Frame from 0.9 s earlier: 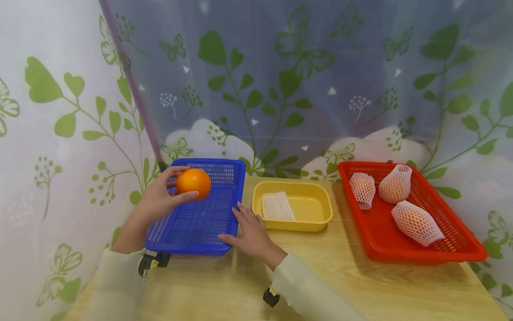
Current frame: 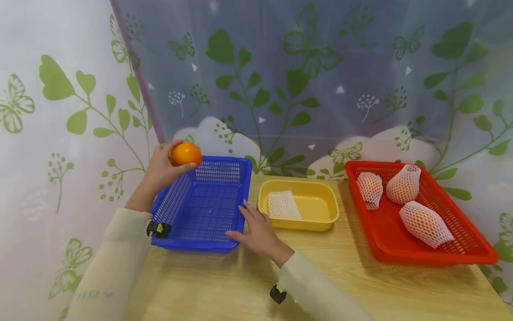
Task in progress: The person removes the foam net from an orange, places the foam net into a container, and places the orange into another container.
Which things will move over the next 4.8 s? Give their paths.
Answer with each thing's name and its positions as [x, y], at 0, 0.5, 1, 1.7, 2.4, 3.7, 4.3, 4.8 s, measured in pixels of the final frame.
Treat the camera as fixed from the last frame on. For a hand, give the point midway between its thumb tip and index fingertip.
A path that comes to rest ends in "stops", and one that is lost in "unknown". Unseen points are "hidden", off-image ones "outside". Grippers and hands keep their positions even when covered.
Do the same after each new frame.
bare orange: [186, 156] [197, 153] [201, 169] [202, 189] hidden hidden [194, 194] [194, 194]
left hand: [192, 154] [203, 151] [206, 166] [204, 182] [208, 182] [221, 170] [252, 162] [286, 164]

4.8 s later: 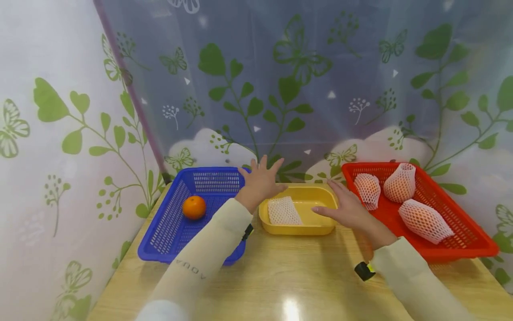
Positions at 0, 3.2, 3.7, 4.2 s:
orange in white foam net: [424, 221] hidden [410, 217] [405, 213]
left hand: [284, 171] [379, 232] stops

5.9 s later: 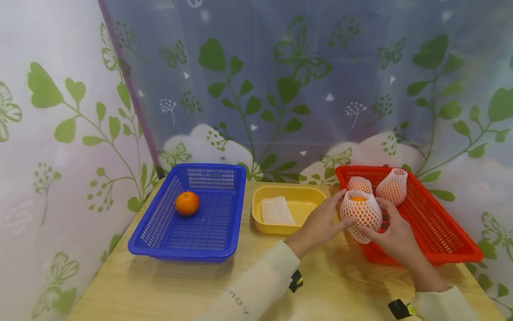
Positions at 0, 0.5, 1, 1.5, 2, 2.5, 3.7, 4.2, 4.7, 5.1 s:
orange in white foam net: [361, 214] [335, 216] [311, 227] [294, 248] [290, 261] [291, 265] stops
left hand: [346, 202] [322, 203] [306, 221] [291, 241] [286, 251] [286, 253] [284, 244] [283, 247] [283, 247] [286, 251]
right hand: [359, 211] [336, 215] [311, 226] [296, 242] [290, 253] [290, 245] stops

